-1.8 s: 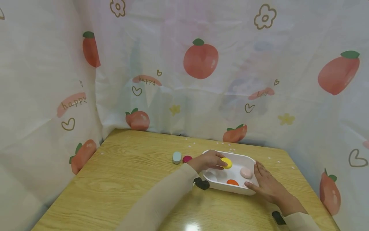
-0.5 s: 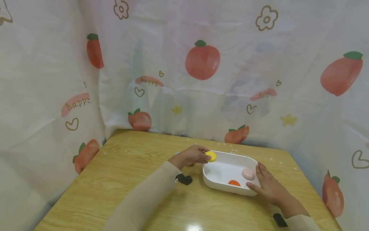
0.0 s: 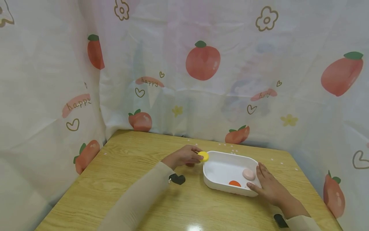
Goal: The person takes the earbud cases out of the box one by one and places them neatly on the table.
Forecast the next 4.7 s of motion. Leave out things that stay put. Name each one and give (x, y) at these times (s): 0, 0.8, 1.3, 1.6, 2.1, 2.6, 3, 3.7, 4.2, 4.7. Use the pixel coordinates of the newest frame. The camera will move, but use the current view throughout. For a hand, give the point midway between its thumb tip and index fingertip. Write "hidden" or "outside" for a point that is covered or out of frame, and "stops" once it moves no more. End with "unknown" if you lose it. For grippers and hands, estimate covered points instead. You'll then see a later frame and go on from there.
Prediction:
yellow earbud case: (203, 157) (191, 156) (184, 155) (179, 154) (171, 156) (169, 158) stops
left hand: (210, 155) (198, 156) (191, 154) (186, 153) (178, 154) (175, 156) stops

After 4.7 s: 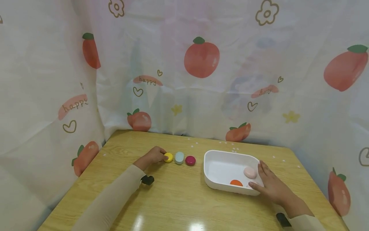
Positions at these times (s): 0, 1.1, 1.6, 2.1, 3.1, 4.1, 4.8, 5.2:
left hand: (174, 155) (178, 145) (192, 145) (205, 150) (224, 161) (236, 176) (234, 178) (232, 179)

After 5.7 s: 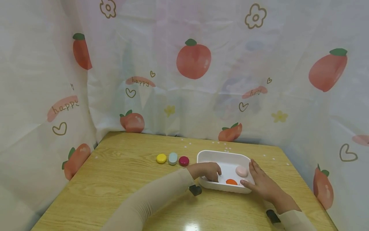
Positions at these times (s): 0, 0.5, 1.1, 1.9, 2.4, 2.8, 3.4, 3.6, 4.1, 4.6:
white earbud case: hidden hidden hidden (218, 172) (215, 168) (211, 165) (203, 160) (199, 159) (190, 158) (181, 157)
left hand: (225, 178) (224, 180) (228, 178) (228, 171) (224, 167) (219, 164) (213, 159) (208, 158) (200, 157) (190, 156)

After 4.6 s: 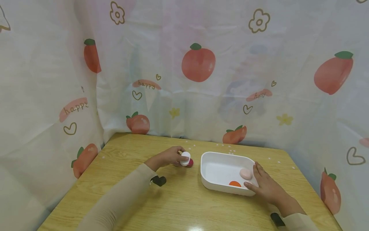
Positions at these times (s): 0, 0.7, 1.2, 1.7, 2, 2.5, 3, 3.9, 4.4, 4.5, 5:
white earbud case: (185, 158) (171, 154) (163, 152) (158, 154) (156, 156) stops
left hand: (194, 157) (180, 152) (172, 150) (167, 153) (164, 154) (164, 154) (164, 154) (164, 155) (164, 154) (164, 154) (162, 150)

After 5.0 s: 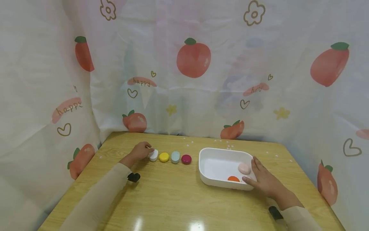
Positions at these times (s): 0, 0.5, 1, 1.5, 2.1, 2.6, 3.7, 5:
left hand: (159, 148) (169, 146) (181, 143) (198, 145) (218, 154) (228, 165) (240, 174) (238, 177)

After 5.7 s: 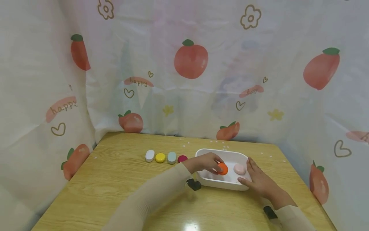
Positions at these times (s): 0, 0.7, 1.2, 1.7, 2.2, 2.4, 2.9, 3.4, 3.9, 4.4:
orange earbud case: (223, 169) (210, 164) (201, 163) (193, 163) (186, 166) (184, 167) (183, 170) stops
left hand: (229, 168) (218, 163) (208, 162) (200, 163) (193, 164) (192, 165) (190, 168) (190, 170) stops

